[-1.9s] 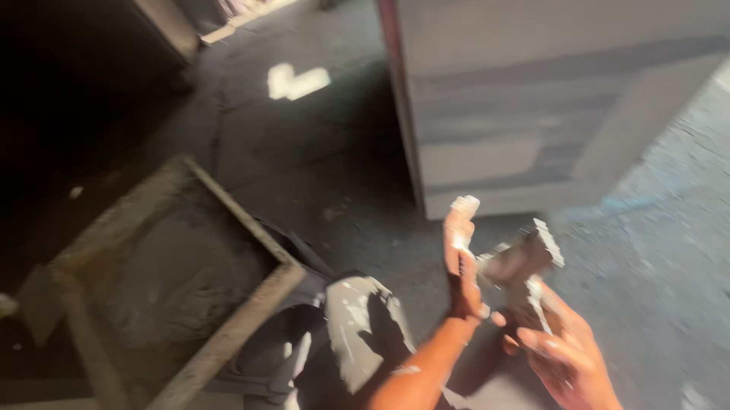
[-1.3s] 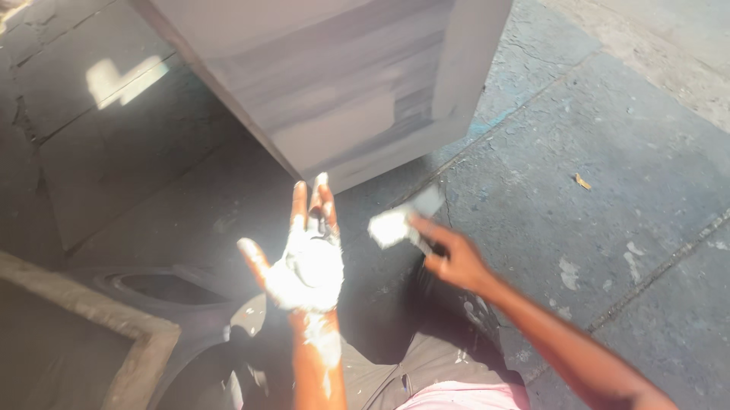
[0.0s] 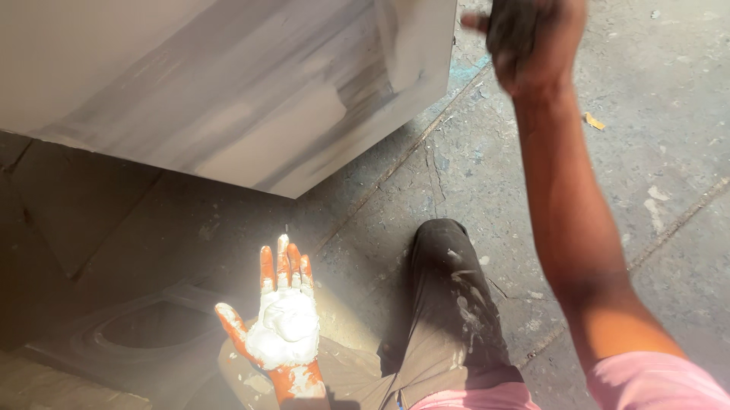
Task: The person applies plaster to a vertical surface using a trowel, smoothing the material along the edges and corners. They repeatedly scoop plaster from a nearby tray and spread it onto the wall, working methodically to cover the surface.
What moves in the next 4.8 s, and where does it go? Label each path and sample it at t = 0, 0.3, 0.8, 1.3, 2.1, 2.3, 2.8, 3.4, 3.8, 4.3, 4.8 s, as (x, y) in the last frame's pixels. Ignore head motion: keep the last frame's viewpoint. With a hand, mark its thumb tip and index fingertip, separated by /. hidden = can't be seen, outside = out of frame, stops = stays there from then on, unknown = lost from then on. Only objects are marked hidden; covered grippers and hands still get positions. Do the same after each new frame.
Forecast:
metal putty knife: (511, 17) (491, 134) (393, 257) (323, 297) (465, 102) (454, 91) (351, 163) (218, 250) (251, 265) (343, 256) (342, 315)
left hand: (218, 303)/(267, 249) (220, 302)/(266, 259) (184, 292)/(222, 228) (266, 265)/(322, 254) (192, 241)/(233, 224) (180, 257)/(223, 232) (155, 291)/(198, 253) (138, 302)/(156, 270) (171, 295)/(169, 228) (209, 253)/(257, 209) (219, 249)/(267, 224)
right hand: (494, 39)/outside (492, 138)/(478, 133) (414, 279)/(387, 261) (351, 331)/(321, 304) (459, 127)/(470, 93) (441, 118)/(463, 82) (334, 190)/(360, 150) (224, 275)/(225, 241) (264, 308)/(256, 281) (366, 290)/(342, 260) (375, 335)/(342, 319)

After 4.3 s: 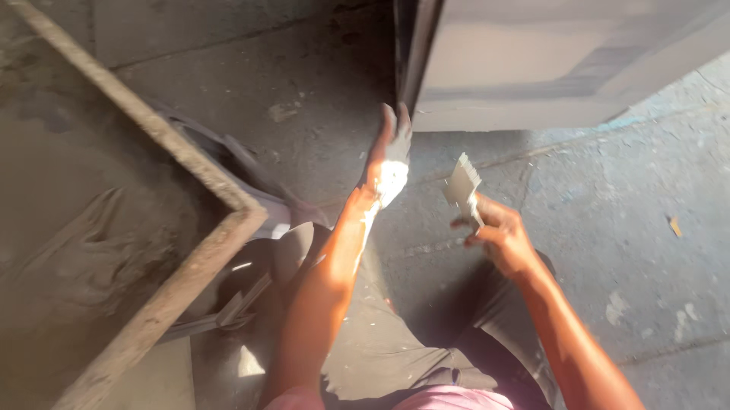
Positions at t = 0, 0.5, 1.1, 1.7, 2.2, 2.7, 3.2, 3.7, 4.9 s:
metal putty knife: (467, 194) (430, 246) (421, 113) (570, 126) (599, 180) (550, 222) (506, 204) (616, 120) (315, 118)
left hand: (378, 106)/(409, 103) (354, 114)/(381, 127) (314, 122)/(335, 121) (347, 122)/(338, 133) (455, 157)/(433, 151) (589, 184)/(561, 120) (338, 111)/(424, 68) (268, 122)/(332, 102) (234, 120)/(259, 96)
right hand: (473, 235)/(456, 198) (458, 279)/(426, 250) (450, 143)/(424, 128) (584, 148)/(566, 135) (589, 201)/(601, 175) (558, 282)/(530, 232) (510, 246)/(520, 207) (594, 144)/(609, 122) (329, 155)/(328, 122)

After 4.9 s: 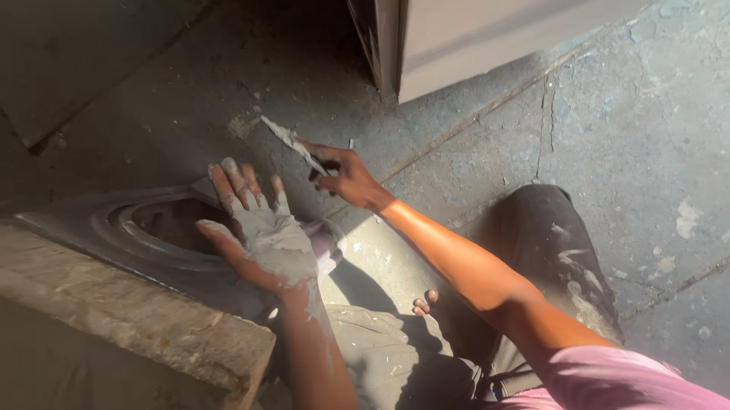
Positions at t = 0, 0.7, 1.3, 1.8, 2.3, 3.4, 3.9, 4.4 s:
metal putty knife: (297, 148) (415, 195) (386, 200) outside (442, 147) (593, 197) outside (630, 174)
left hand: (204, 224)/(223, 165) (295, 174)/(295, 112) (275, 175)/(301, 110) (227, 169)/(268, 104) (225, 164)/(264, 107) (437, 136)/(497, 81) (388, 199)/(458, 140) (337, 230)/(413, 166)
right hand: (328, 185)/(313, 145) (458, 249)/(412, 198) (417, 243)/(389, 197) (595, 102)/(569, 59) (444, 178)/(439, 145) (635, 214)/(583, 193) outside (633, 201)/(633, 176)

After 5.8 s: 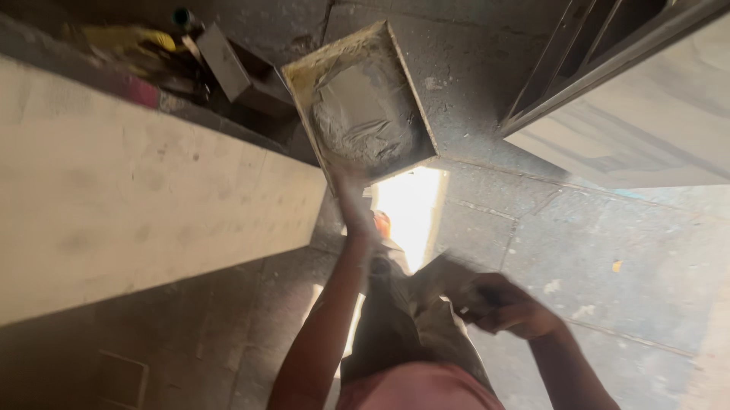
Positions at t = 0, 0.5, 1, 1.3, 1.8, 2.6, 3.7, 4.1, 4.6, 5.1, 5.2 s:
metal putty knife: (454, 285) (451, 118) (375, 91) (400, 132) (408, 134) (349, 87) (386, 91) (390, 86) (353, 90) (373, 53) (359, 36)
left hand: (341, 177)/(352, 171) (282, 264)/(272, 288) (307, 275)/(305, 288) (351, 322)/(350, 342) (379, 328)/(382, 340) (390, 305)/(397, 314) (505, 172)/(518, 181) (493, 143)/(500, 148) (499, 133)/(502, 136) (402, 104)/(394, 126) (379, 87)/(366, 116)
right hand: (495, 318)/(467, 288) (448, 169)/(461, 126) (372, 115)/(357, 87) (403, 152)/(388, 129) (401, 129)/(401, 135) (352, 90)/(350, 88) (394, 74)/(375, 91) (395, 69)/(379, 90) (381, 78)/(363, 99) (392, 18)/(369, 48) (383, 2)/(361, 35)

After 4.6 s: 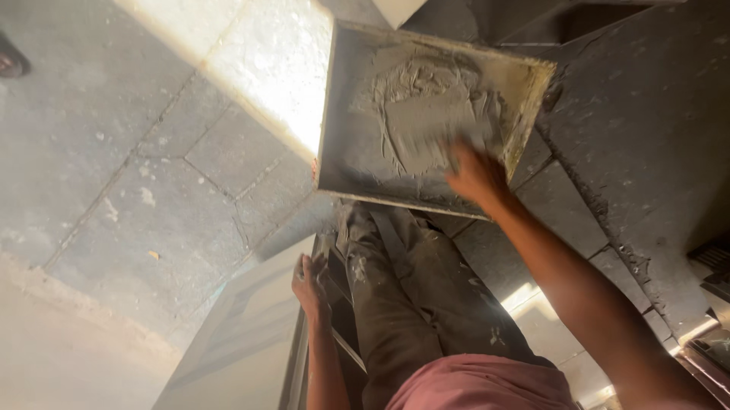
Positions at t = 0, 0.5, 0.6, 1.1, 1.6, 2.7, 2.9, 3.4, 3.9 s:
metal putty knife: (459, 134) (476, 195) (507, 200) (477, 229) (475, 171) outside outside outside outside
left hand: (304, 258)/(303, 253) (390, 206)/(376, 170) (429, 201)/(409, 150) (502, 256)/(452, 142) (262, 220)/(347, 137) (78, 316)/(84, 218) outside unknown
right hand: (446, 175)/(440, 140) (491, 241)/(485, 193) (515, 255)/(505, 201) (479, 288)/(469, 260) (476, 211)/(475, 168) outside outside outside outside

